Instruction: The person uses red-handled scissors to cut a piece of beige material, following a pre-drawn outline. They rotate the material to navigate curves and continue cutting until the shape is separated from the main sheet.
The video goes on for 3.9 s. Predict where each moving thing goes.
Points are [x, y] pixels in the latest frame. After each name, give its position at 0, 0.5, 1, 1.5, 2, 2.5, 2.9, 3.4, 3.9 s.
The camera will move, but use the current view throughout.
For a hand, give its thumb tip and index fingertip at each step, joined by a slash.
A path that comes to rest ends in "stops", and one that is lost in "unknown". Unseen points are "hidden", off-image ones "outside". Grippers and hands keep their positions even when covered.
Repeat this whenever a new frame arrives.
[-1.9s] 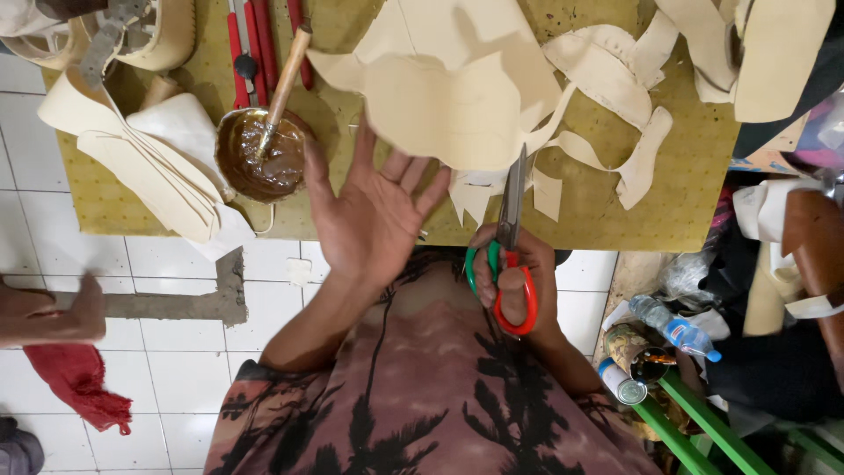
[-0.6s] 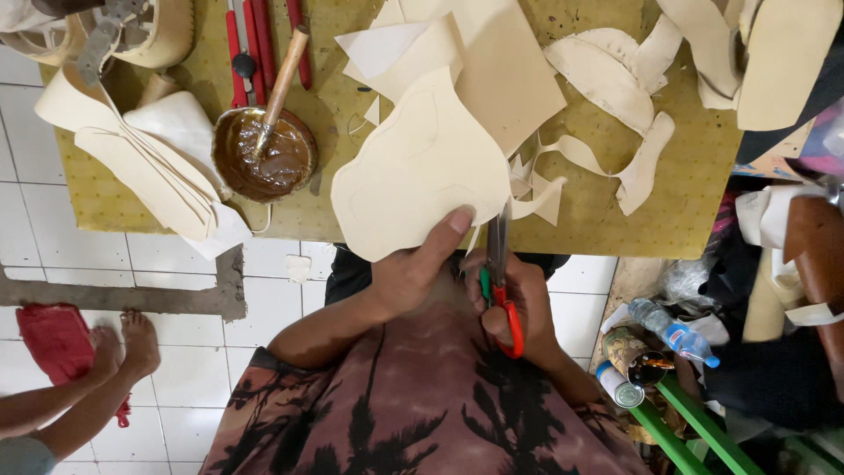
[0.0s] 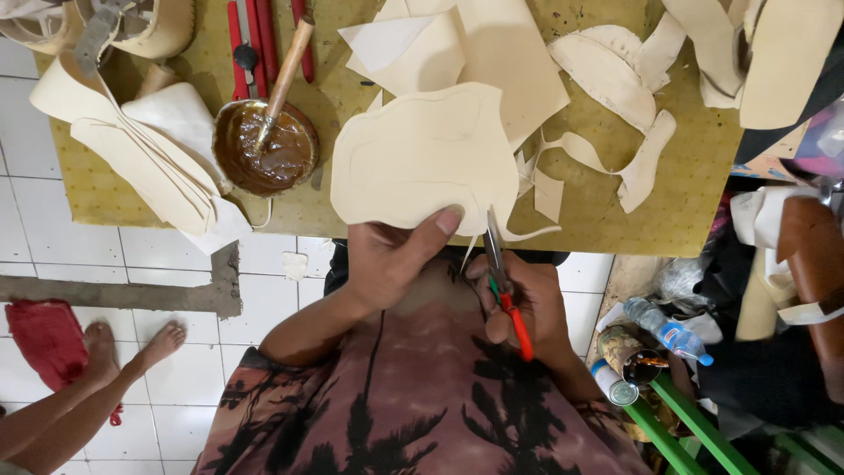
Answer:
beige material piece with drawn outline: [425, 161] [415, 160] [419, 177] [433, 192] [431, 202] [434, 168] [446, 147] [462, 157] [462, 165]
left hand: [448, 219]/[441, 164] [453, 237]/[435, 170] [454, 255]/[459, 197] [459, 271]/[457, 201] [457, 254]/[438, 195] [434, 213]/[331, 134] [449, 233]/[438, 169] [455, 238]/[442, 154] [459, 246]/[441, 161]
right hand: [491, 349]/[471, 283] [488, 351]/[471, 286] [490, 358]/[477, 295] [492, 364]/[490, 320] [495, 362]/[497, 322] [503, 353]/[481, 303] [501, 354]/[476, 302] [501, 355]/[473, 299] [490, 354]/[472, 306]

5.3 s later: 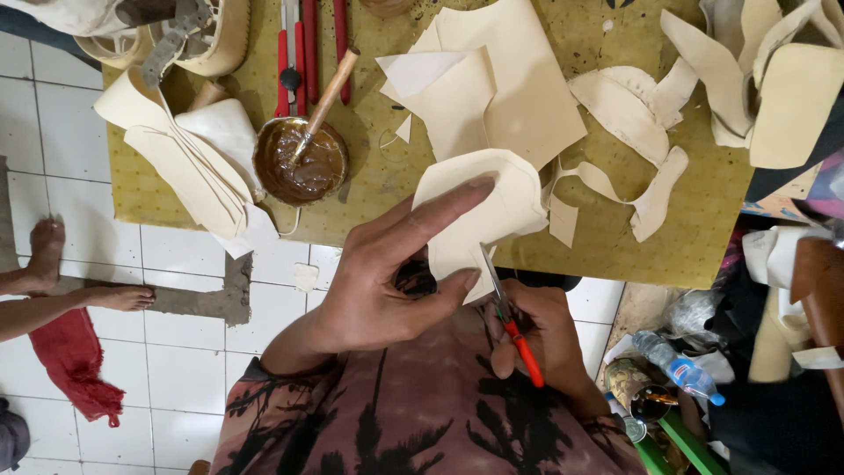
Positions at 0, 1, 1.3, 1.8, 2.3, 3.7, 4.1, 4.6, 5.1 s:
scissors with red and green handles: [506, 314] [507, 317] [506, 318] [504, 320] [521, 325] [529, 331] [530, 329] [530, 337] [537, 352]
beige material piece with drawn outline: [475, 211] [472, 234] [470, 239] [462, 249] [445, 271] [468, 284] [471, 276] [484, 269] [483, 269]
left hand: [470, 274]/[479, 198] [482, 295]/[489, 219] [484, 301]/[492, 225] [482, 307]/[487, 235] [449, 284]/[490, 270] [475, 298]/[503, 271] [475, 296]/[500, 251] [474, 293]/[491, 259] [480, 301]/[487, 253]
right hand: [505, 375]/[506, 341] [508, 382]/[502, 344] [504, 382]/[501, 341] [496, 386]/[498, 342] [516, 377]/[493, 328] [519, 372]/[486, 322] [527, 371]/[492, 319] [520, 380]/[510, 343] [493, 346]/[513, 346]

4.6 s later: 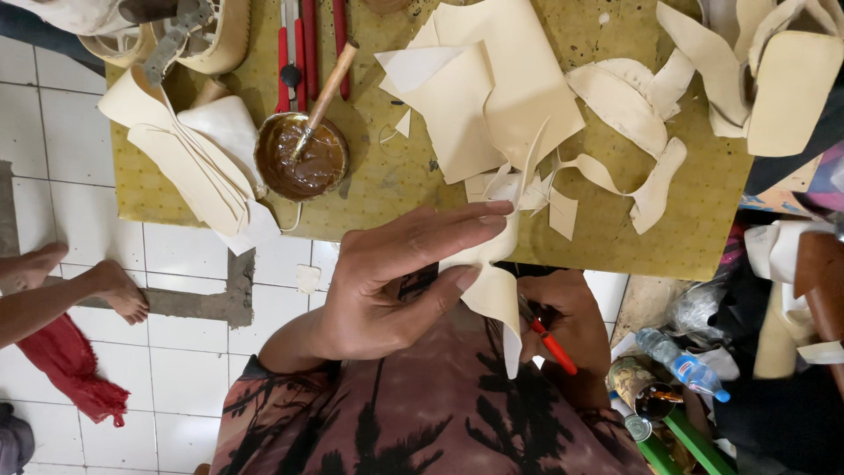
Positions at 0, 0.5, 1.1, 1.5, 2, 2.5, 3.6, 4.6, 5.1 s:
scissors with red and green handles: [534, 322] [541, 336] [545, 350] [535, 323] [556, 337] [568, 348] [536, 323] [521, 321] [516, 313]
beige material piece with drawn outline: [488, 248] [487, 249] [485, 236] [469, 240] [491, 215] [503, 201] [474, 179] [466, 181] [469, 185]
left hand: [478, 273]/[495, 237] [485, 281]/[491, 231] [487, 284]/[479, 236] [458, 248]/[482, 212] [471, 263]/[492, 233] [485, 260]/[502, 221] [494, 256]/[488, 190] [493, 244]/[475, 176] [500, 255]/[478, 183]
right hand: [525, 363]/[515, 330] [498, 330]/[517, 332] [503, 333]/[520, 335] [516, 363]/[483, 308] [508, 321]/[506, 321] [530, 317]/[569, 316] [527, 341]/[495, 309] [509, 340]/[511, 334] [480, 326]/[505, 321]

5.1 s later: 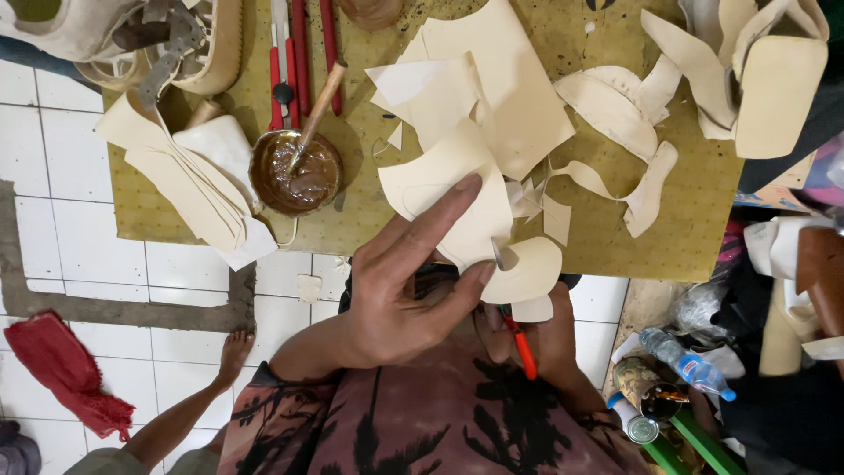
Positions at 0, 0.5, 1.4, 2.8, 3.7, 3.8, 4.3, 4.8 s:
scissors with red and green handles: [512, 321] [515, 317] [509, 288] [508, 293] [515, 290] [514, 293] [520, 292] [524, 288]
beige material piece with drawn outline: [455, 198] [469, 216] [476, 232] [480, 234] [479, 235] [482, 234] [484, 235] [492, 233]
left hand: [489, 265]/[463, 196] [499, 277]/[485, 206] [493, 265]/[490, 223] [489, 271]/[487, 250] [458, 275]/[481, 262] [458, 276]/[481, 264] [458, 280]/[492, 262] [450, 282]/[499, 272]
right hand: [476, 334]/[501, 328] [490, 351]/[500, 320] [500, 313]/[503, 245] [499, 351]/[502, 260] [498, 339]/[482, 305] [510, 369]/[483, 315] [495, 342]/[485, 300] [492, 343]/[489, 302]

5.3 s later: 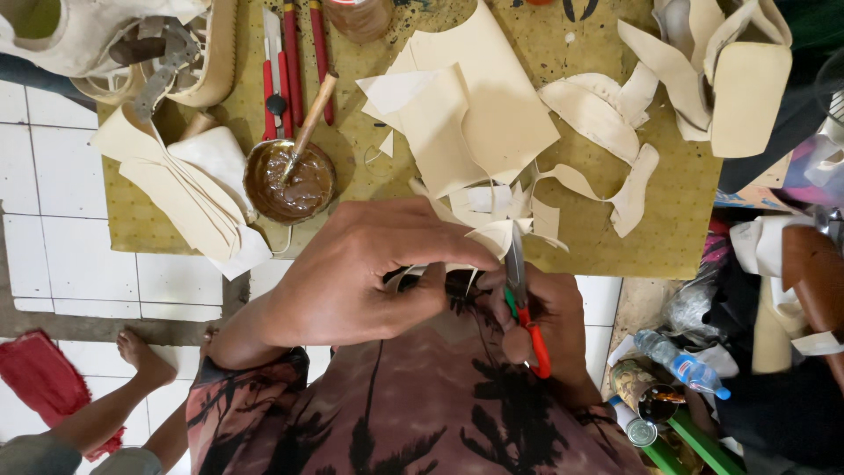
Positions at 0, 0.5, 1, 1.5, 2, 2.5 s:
scissors with red and green handles: [518, 298] [519, 303] [513, 307] [512, 314] [508, 316] [505, 311]
beige material piece with drawn outline: [488, 237] [451, 241] [439, 248] [434, 250] [425, 247] [424, 251]
left hand: [449, 277]/[495, 273] [464, 258]/[468, 229] [456, 264]/[464, 198] [448, 266]/[456, 193] [451, 269]/[465, 176] [444, 284]/[486, 187]
right hand: [516, 340]/[498, 321] [514, 347]/[484, 308] [503, 353]/[479, 314] [515, 375]/[481, 315] [520, 377]/[478, 319] [515, 372]/[478, 319]

